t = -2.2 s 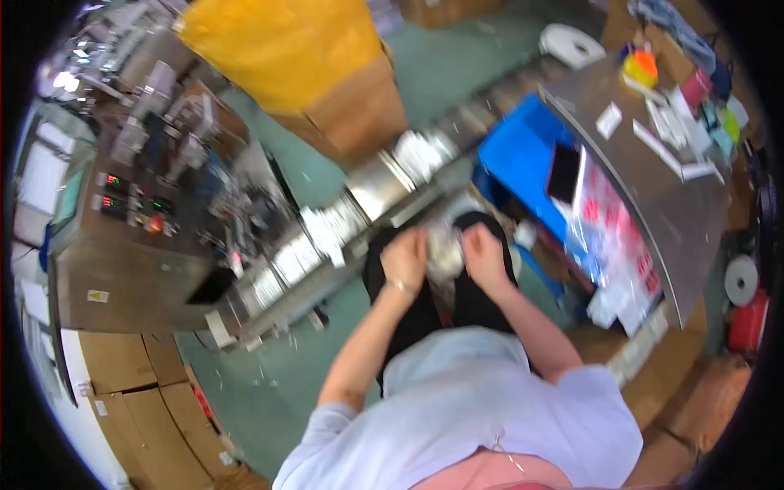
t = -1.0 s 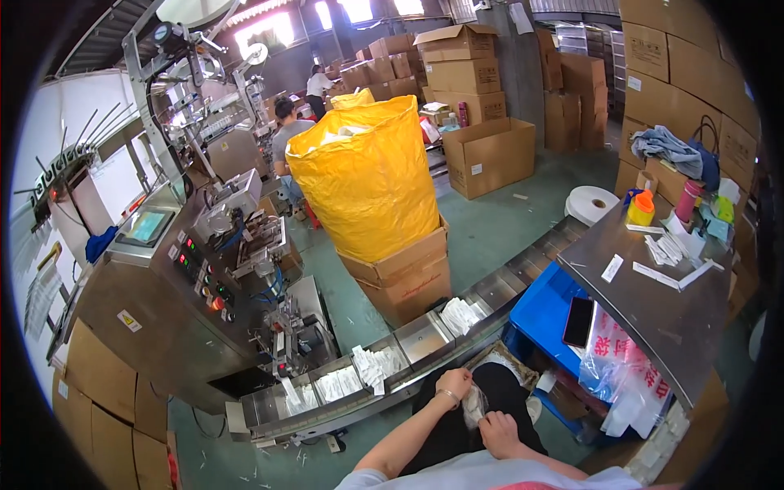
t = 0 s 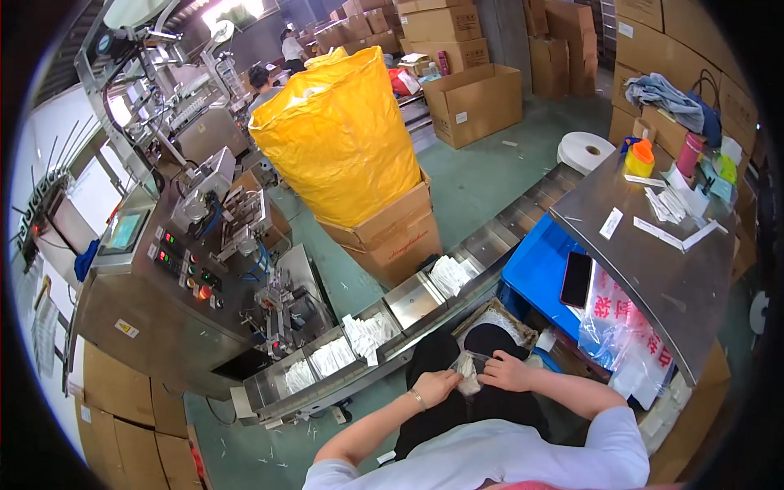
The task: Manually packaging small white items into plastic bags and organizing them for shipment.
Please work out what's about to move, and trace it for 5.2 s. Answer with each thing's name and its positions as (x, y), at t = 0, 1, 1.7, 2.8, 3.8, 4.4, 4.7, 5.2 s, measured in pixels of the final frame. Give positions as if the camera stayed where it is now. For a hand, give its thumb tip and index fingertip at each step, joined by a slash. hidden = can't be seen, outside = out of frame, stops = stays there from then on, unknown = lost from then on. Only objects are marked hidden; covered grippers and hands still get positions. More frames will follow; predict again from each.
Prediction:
left hand: (459, 385)/(460, 379) (464, 392)/(465, 387) (450, 362)/(455, 357) (463, 395)/(464, 395) (493, 388)/(503, 381) (487, 390)/(498, 383) stops
right hand: (492, 380)/(485, 376) (482, 385)/(483, 383) (475, 393)/(482, 395) (478, 386)/(478, 381) (488, 383)/(487, 366) (486, 376)/(493, 357) (484, 363)/(490, 343) (478, 375)/(486, 353)

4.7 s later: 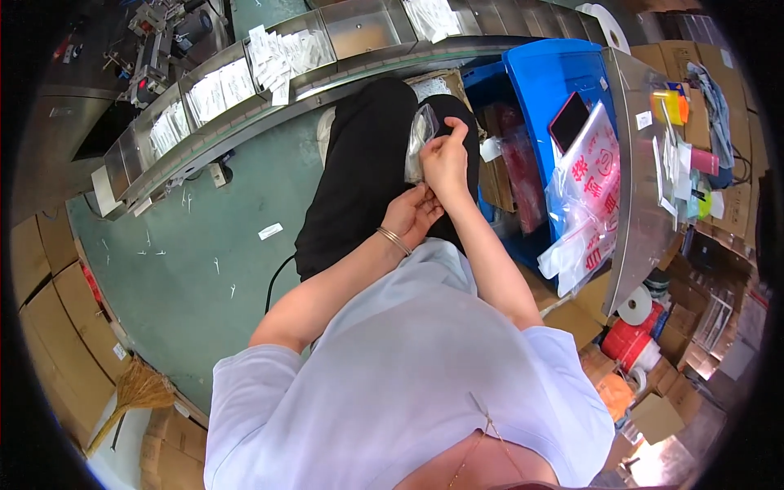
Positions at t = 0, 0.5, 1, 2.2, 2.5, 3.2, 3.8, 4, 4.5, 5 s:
clear zip bag filled with white packets: (420, 142) (418, 148) (427, 176) (447, 156) (451, 146) (432, 140) (433, 145) (432, 150) (445, 178) (465, 183)
left hand: (424, 180)/(438, 178) (428, 187)/(447, 187) (425, 131)/(429, 121) (346, 108)/(384, 125) (465, 183)/(474, 204) (450, 166)/(454, 176) (440, 175)/(446, 185) (441, 178)/(444, 188) (478, 230)/(470, 246) (449, 148)/(443, 136)
right hand: (434, 145)/(452, 123) (429, 162)/(451, 137) (434, 211)/(456, 186) (470, 170)/(508, 147) (476, 153)/(503, 141) (460, 142)/(488, 129) (448, 126)/(475, 110) (457, 97)/(480, 85) (469, 186)/(481, 176) (489, 175)/(498, 156)

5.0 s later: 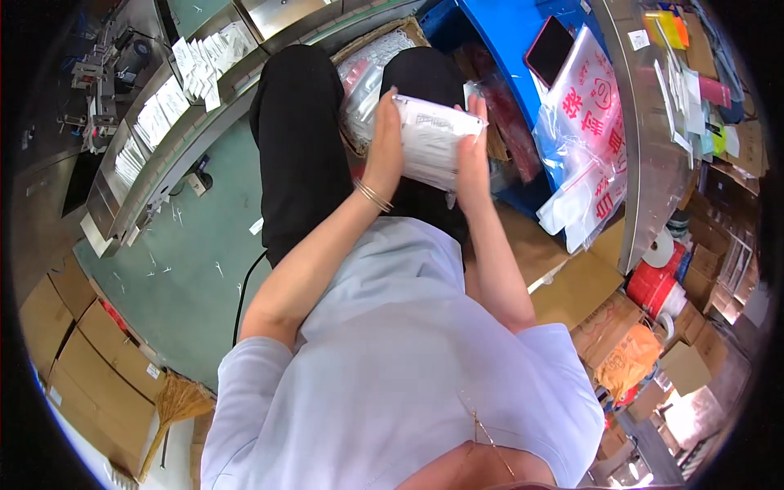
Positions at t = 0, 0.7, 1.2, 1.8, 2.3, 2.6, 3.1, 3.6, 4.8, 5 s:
clear zip bag filled with white packets: (431, 141) (395, 144) (532, 236) (516, 282) hidden hidden hidden hidden hidden hidden
clear plastic zip bag: hidden hidden hidden hidden hidden hidden (381, 69) (360, 73) (398, 94) (404, 113)
left hand: (402, 105)/(398, 93) (385, 133)/(368, 108) (496, 190)/(491, 179) (283, 221)/(290, 211) (287, 217)/(284, 218) (245, 130)/(219, 109) (294, 135)/(285, 97) (357, 107)/(357, 109) (397, 114)/(391, 120) (366, 98)/(357, 108)
right hand: (457, 127)/(467, 103) (427, 130)/(428, 120) (520, 242)/(541, 239) (516, 292)/(520, 297) (408, 139)/(411, 120) (344, 120)/(356, 97) (367, 109)/(375, 81) (371, 134)/(372, 99) (408, 112)/(419, 113) (444, 110)/(458, 112)

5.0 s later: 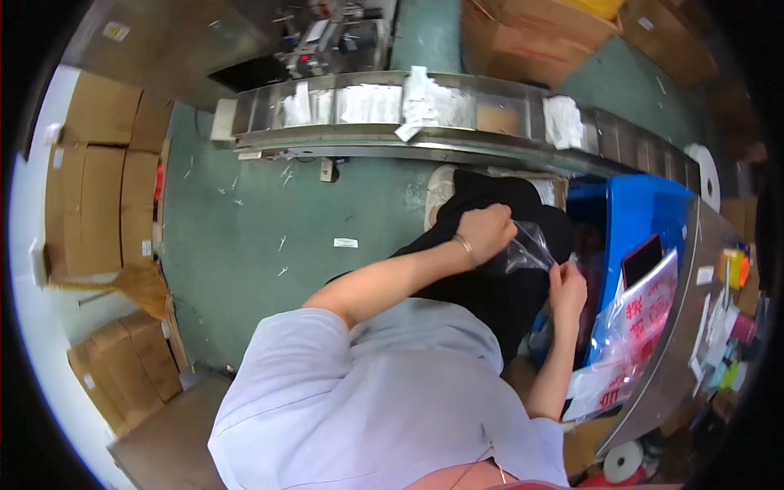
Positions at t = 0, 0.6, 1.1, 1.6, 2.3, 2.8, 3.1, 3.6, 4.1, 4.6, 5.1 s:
bundle of white paper packets: (564, 122) (564, 122) (550, 119) (565, 113) (593, 114) (663, 200) (648, 210) (651, 215) (649, 216) (643, 228) (617, 233)
left hand: (514, 222)/(502, 223) (508, 233)/(497, 233) (515, 238)/(503, 238) (517, 235)/(507, 235) (520, 202)/(514, 208) (661, 148)/(658, 171) (655, 172)/(655, 191) (658, 204)/(653, 196) (658, 182)/(653, 204) (644, 173)/(649, 210) (600, 167)/(631, 201)
right hand: (553, 262)/(559, 269) (553, 249)/(566, 220) (532, 119)/(558, 113) (557, 111)/(566, 102) (599, 113)/(598, 107) (638, 196)/(673, 199) (616, 213)/(664, 221) (620, 212)/(661, 214) (619, 211)/(654, 213) (615, 223)/(644, 216) (586, 234)/(629, 218)

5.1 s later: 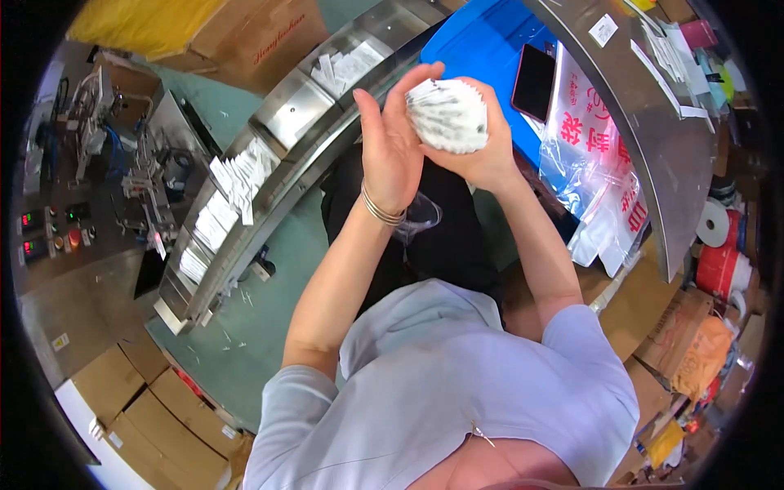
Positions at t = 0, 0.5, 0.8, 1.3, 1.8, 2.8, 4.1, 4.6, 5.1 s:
clear plastic zip bag: (419, 217) (403, 192) (416, 195) (407, 193) (410, 195) (407, 208) (422, 235) stops
bundle of white paper packets: (447, 115) (413, 208) (426, 215) (420, 208) (413, 210) (398, 215) (422, 238) stops
left hand: (350, 92)/(433, 69) (395, 202)/(389, 205) (403, 196)/(400, 203) (406, 205)/(405, 212) (419, 233)/(407, 209) (448, 246)/(441, 205) (310, 106)/(306, 113) (345, 104)/(328, 99) (332, 101)/(327, 101)
right hand: (425, 146)/(454, 81) (432, 219)/(413, 180) (452, 217)/(421, 197) (432, 217)/(416, 195) (428, 221)/(407, 196) (433, 231)/(442, 196) (381, 72)/(379, 71) (341, 78)/(369, 65) (323, 88)/(343, 85)

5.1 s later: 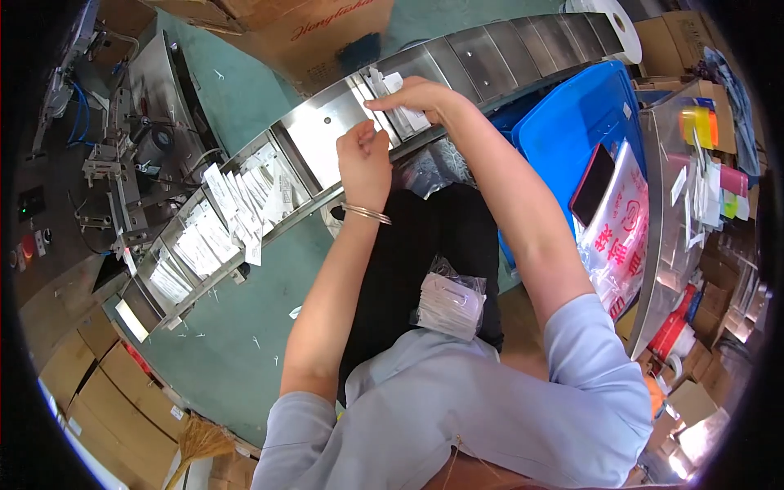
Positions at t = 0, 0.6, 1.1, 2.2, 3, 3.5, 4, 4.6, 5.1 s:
clear plastic zip bag: (451, 301) (451, 301) (451, 301) (451, 301) (451, 301) (451, 301) (450, 275) (436, 253) (445, 260)
bundle of white paper packets: (451, 306) (451, 306) (451, 306) (451, 306) (451, 306) (451, 306) (451, 277) (434, 251) (443, 250)
bundle of white paper packets: (398, 102) (447, 79) (587, 152) (577, 159) (487, 314) (496, 306) (524, 296) (475, 287) (475, 295)
left hand: (386, 133)/(375, 126) (411, 61)/(417, 67) (595, 127)/(587, 125) (591, 142)/(580, 135) (487, 285)/(481, 280) (488, 286)/(477, 276) (466, 300)/(458, 295) (444, 280)/(445, 276) (446, 279)/(444, 277)
right hand: (371, 103)/(387, 100) (431, 95)/(430, 64) (555, 162)/(595, 127) (550, 154)/(578, 137) (464, 331)/(492, 286) (481, 327)/(506, 281) (513, 309)/(527, 275) (477, 298)/(481, 275) (495, 299)/(472, 296)

